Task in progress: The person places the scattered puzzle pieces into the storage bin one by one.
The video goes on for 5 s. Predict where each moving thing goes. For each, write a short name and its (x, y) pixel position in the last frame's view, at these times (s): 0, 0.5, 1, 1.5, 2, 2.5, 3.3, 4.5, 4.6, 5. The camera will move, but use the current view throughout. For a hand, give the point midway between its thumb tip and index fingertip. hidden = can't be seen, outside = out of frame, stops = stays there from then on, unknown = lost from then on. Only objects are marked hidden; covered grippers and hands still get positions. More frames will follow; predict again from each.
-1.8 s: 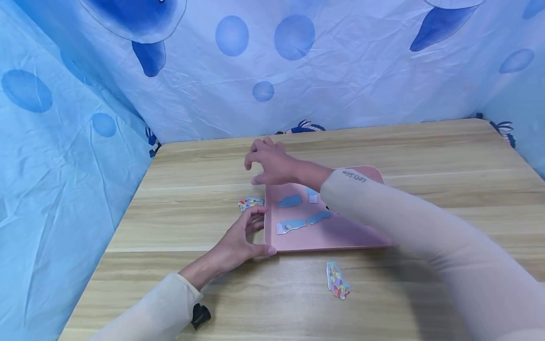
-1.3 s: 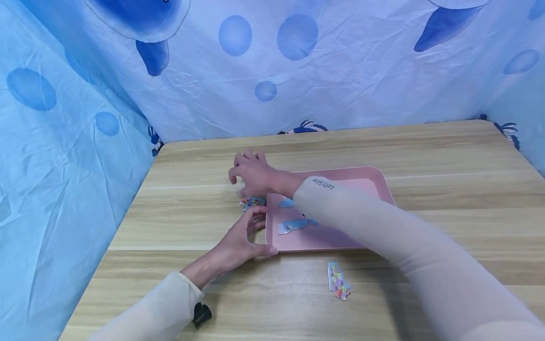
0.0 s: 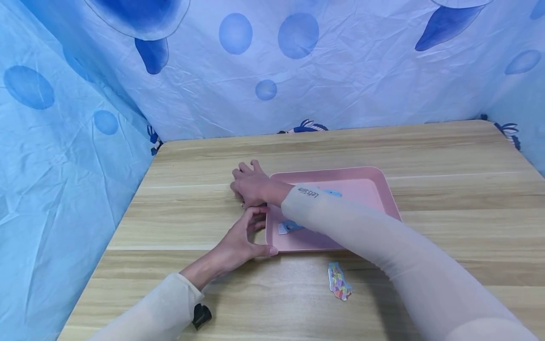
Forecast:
multicolored patterned puzzle piece: hidden hidden hidden hidden hidden (248, 174) (275, 170) (308, 181) (310, 185) (317, 192)
right hand: (237, 204) (240, 204) (242, 205) (239, 205) (235, 197) (240, 173) (268, 171) (302, 187) (305, 189) (314, 197)

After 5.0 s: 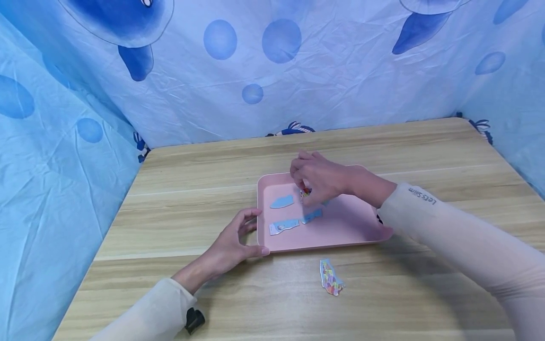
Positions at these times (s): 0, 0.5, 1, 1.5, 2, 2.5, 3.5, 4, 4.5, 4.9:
multicolored patterned puzzle piece: (305, 191) (325, 202) (344, 212) (335, 208) stops
right hand: (303, 197) (316, 205) (324, 212) (321, 204) (315, 201) (312, 208) (315, 266) (329, 285) (323, 283) (324, 280)

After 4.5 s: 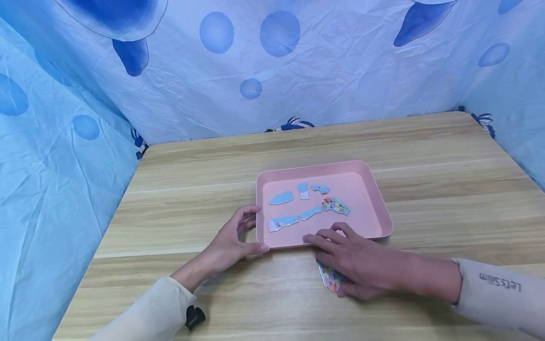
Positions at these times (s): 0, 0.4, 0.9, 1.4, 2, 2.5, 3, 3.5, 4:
wide multicolored patterned puzzle piece: (330, 277) (333, 277) (331, 276) (327, 258) (323, 195) (308, 163) (316, 180) (338, 195) (351, 199)
right hand: (323, 280) (324, 278) (326, 280) (320, 260) (319, 197) (305, 167) (311, 183) (333, 195) (348, 202)

